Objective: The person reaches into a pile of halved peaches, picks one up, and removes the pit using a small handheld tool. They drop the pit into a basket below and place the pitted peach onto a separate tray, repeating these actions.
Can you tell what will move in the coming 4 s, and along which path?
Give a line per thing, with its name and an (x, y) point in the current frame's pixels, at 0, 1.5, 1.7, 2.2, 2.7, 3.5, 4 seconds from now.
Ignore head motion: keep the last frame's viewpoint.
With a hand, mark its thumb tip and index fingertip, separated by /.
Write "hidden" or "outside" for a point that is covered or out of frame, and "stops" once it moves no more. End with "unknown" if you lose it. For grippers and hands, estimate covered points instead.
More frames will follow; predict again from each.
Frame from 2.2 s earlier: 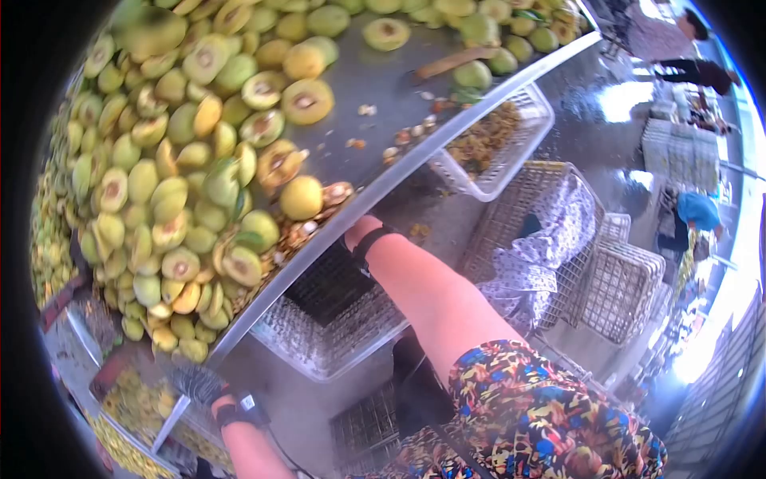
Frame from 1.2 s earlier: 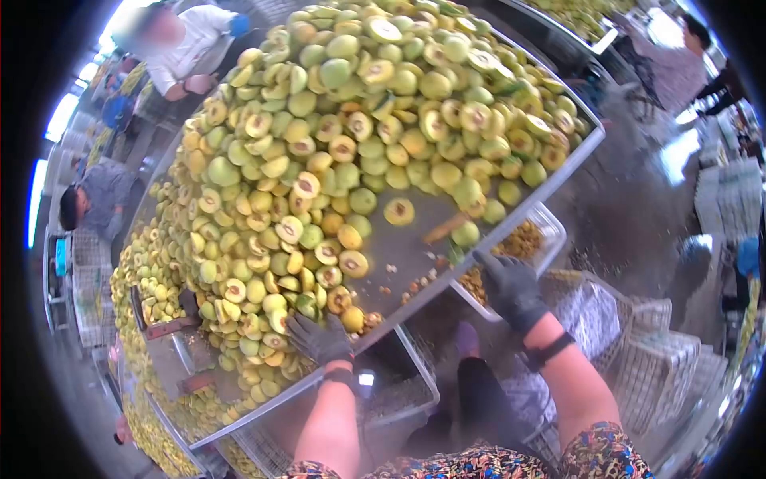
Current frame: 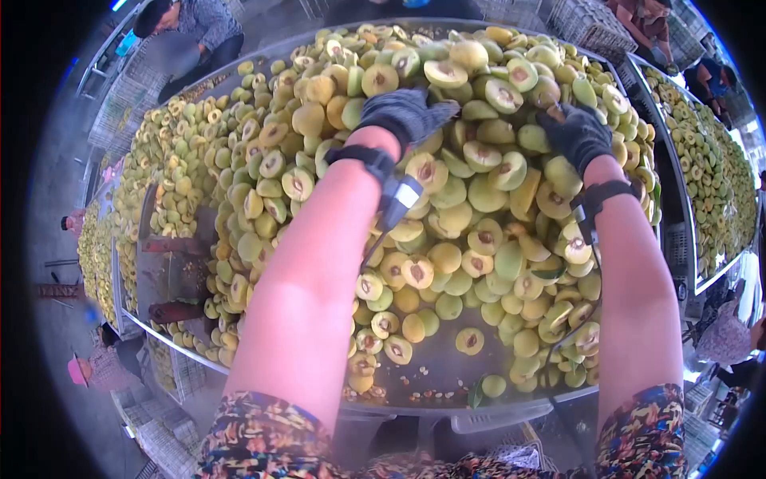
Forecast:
wooden-handled pitting tool: (555, 113) (333, 58) (343, 93) (370, 186) (395, 268) (537, 296) (606, 307)
left hand: (451, 115)/(424, 103) (245, 170)/(235, 152) (277, 160)/(270, 145) (297, 196)/(292, 182) (359, 289)/(342, 274) (595, 223)/(582, 192) (569, 325)/(570, 298)
right hand: (541, 111)/(559, 111) (317, 85)/(332, 64) (324, 96)/(341, 76) (336, 185)/(347, 179) (396, 290)/(398, 267) (633, 220)/(628, 214) (597, 299)/(615, 280)

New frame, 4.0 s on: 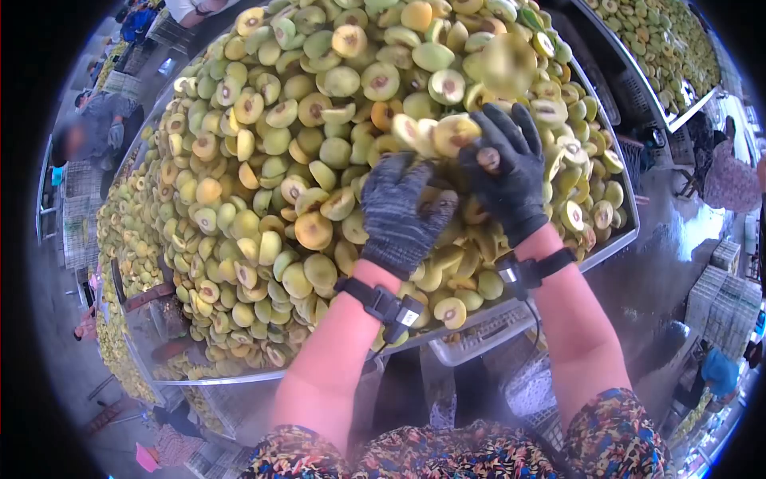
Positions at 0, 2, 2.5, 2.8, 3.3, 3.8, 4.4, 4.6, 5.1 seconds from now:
wooden-handled pitting tool: (488, 158) (638, 367) hidden hidden hidden hidden hidden hidden hidden
white basket of peach pits: (482, 335) (482, 335) (482, 335) (474, 340) (482, 344) (479, 336) (474, 294) (468, 276) (474, 298)
crate stool with floral cloth: (530, 389) (530, 389) (530, 389) (475, 394) (486, 385) (498, 370) hidden hidden hidden
left hand: (451, 201)/(429, 169) (333, 363)/(332, 350) (411, 436)/(404, 441) (432, 425)/(427, 432) (431, 411)/(428, 413) (424, 401)/(422, 401) (375, 404)/(372, 398) (369, 418)/(361, 412) (449, 401)/(457, 391)
right hand: (467, 153)/(476, 120) (621, 369)/(618, 355) (503, 330)/(495, 322) (512, 332)/(504, 323) (519, 327)/(510, 316) (539, 317)/(529, 307) (492, 306)/(490, 301) (493, 313)/(491, 301) (496, 421)/(483, 419)

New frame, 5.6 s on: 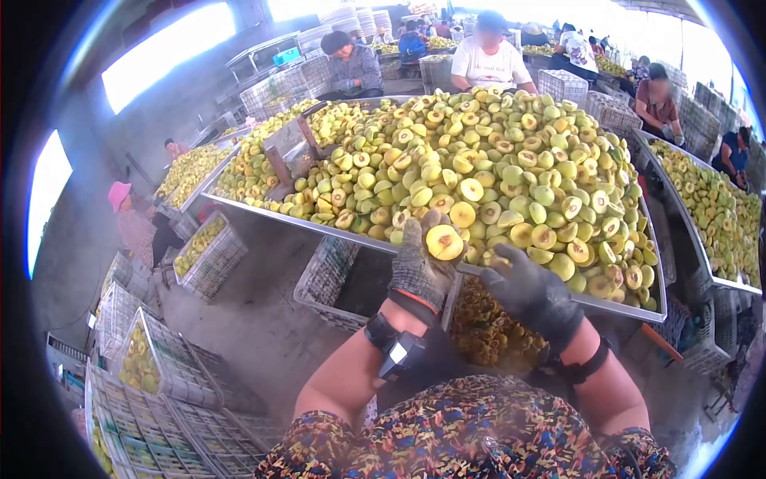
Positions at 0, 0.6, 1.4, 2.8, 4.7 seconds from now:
wooden-handled pitting tool: (498, 262) (509, 276) hidden hidden (551, 219)
yellow peach half: (444, 242) (500, 264) hidden hidden hidden
yellow peach half: (496, 259) (496, 259) (496, 259) (496, 259) (523, 202)
left hand: (419, 222)/(435, 218) (484, 229)/(496, 233) (372, 268)/(361, 259) (453, 249)/(449, 232) (512, 182)/(520, 172)
right hand: (493, 277)/(497, 255) (512, 289)/(514, 278) (503, 331)/(502, 327) (537, 314)/(534, 297) (553, 231)/(553, 237)

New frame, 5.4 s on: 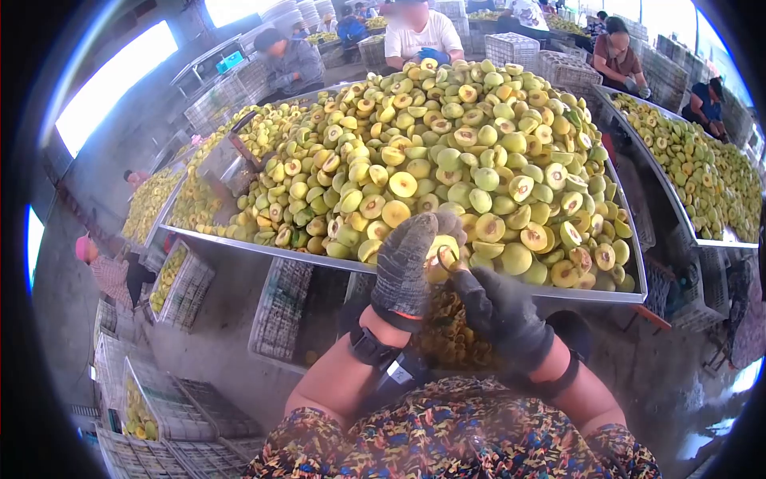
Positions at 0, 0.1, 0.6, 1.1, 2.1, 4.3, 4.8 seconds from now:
wooden-handled pitting tool: (456, 266) (447, 273) (444, 291) (444, 332) (484, 289) (462, 297) (443, 310)
yellow peach half: (440, 253) (440, 257) (437, 277) (435, 296) hidden hidden hidden
yellow peach half: hidden hidden hidden hidden (453, 208) (461, 258) (454, 277)
left hand: (432, 228)/(447, 219) (431, 227)/(444, 221) (442, 247)/(450, 243) (439, 269)/(444, 275) (452, 215)/(450, 196) (451, 222)/(466, 243) (455, 247)/(453, 260)
right hand: (462, 283)/(463, 277) (457, 290)/(451, 287) (448, 308)/(434, 315) (440, 345)/(428, 315) (480, 315)/(484, 297) (456, 309)/(436, 284) (451, 308)/(427, 318)

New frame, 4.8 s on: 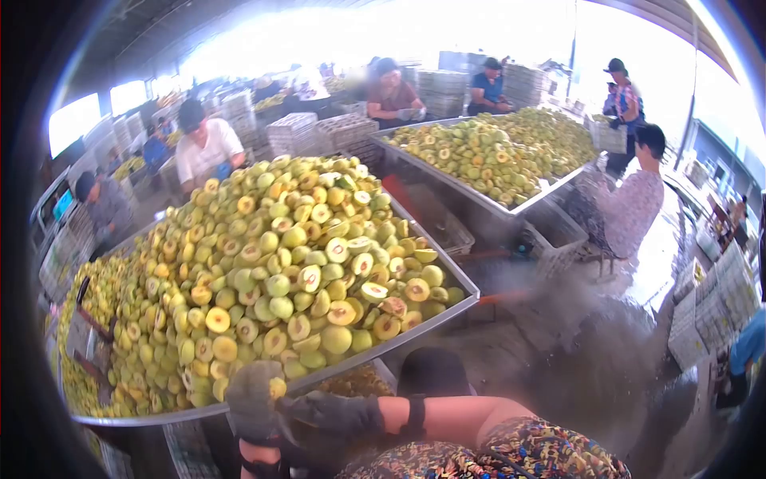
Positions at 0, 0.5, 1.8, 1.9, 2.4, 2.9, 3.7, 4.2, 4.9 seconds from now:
wooden-handled pitting tool: (285, 417) (285, 426) (321, 377) (311, 371) (251, 394) (254, 414) (332, 382) (277, 371) (268, 415)
yellow peach half: (276, 388) (268, 404) hidden hidden hidden hidden hidden hidden hidden
yellow peach half: hidden hidden (282, 335) (278, 345) (237, 392) (246, 400) hidden hidden hidden
yellow peach half: hidden hidden hidden hidden hidden hidden (299, 324) (259, 370) (249, 413)
left hand: (261, 366)/(271, 375) (253, 386)/(265, 387) (289, 342)/(277, 328) (279, 344)/(267, 335) (209, 381)/(222, 365) (231, 383)/(238, 379) (302, 339)/(286, 330) (276, 380)/(267, 358) (221, 396)/(237, 382)
right hand: (286, 414)/(281, 428) (289, 448)/(273, 434) (322, 387)/(323, 385) (313, 382)/(311, 380) (254, 403)/(265, 401) (259, 422)/(274, 434) (334, 390)/(345, 390) (285, 381)/(292, 388) (268, 425)/(284, 430)

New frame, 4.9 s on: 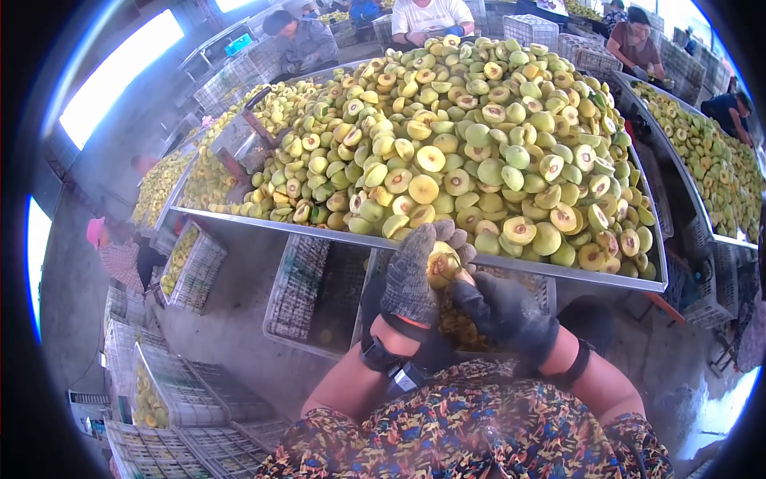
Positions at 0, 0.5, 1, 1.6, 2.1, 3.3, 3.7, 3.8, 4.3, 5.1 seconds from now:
wooden-handled pitting tool: (463, 277) (477, 311) (605, 250) (694, 188) (476, 239) (466, 276) (467, 279) (464, 280) (442, 285) (469, 277)
yellow peach half: (442, 265) (467, 271) hidden hidden hidden hidden hidden hidden hidden hidden
yellow peach half: (518, 230) (518, 230) (518, 230) (532, 239) (457, 234) (446, 264) (452, 265) (455, 258) (429, 272) (469, 259)
left hand: (424, 231)/(448, 225) (463, 240)/(472, 236) (381, 266)/(373, 248) (534, 246)/(532, 219) (429, 206)/(451, 192) (446, 236)/(447, 227) (443, 234)/(457, 233) (450, 237)/(454, 235) (415, 237)/(434, 239) (460, 245)/(469, 227)
right hand: (461, 287)/(463, 300) (474, 328)/(454, 306) (516, 304)/(516, 307) (693, 203)/(689, 182) (481, 256)/(479, 232) (468, 286)/(466, 286) (463, 293)/(462, 294) (461, 289)/(465, 291) (442, 298)/(448, 292) (474, 292)/(459, 310)

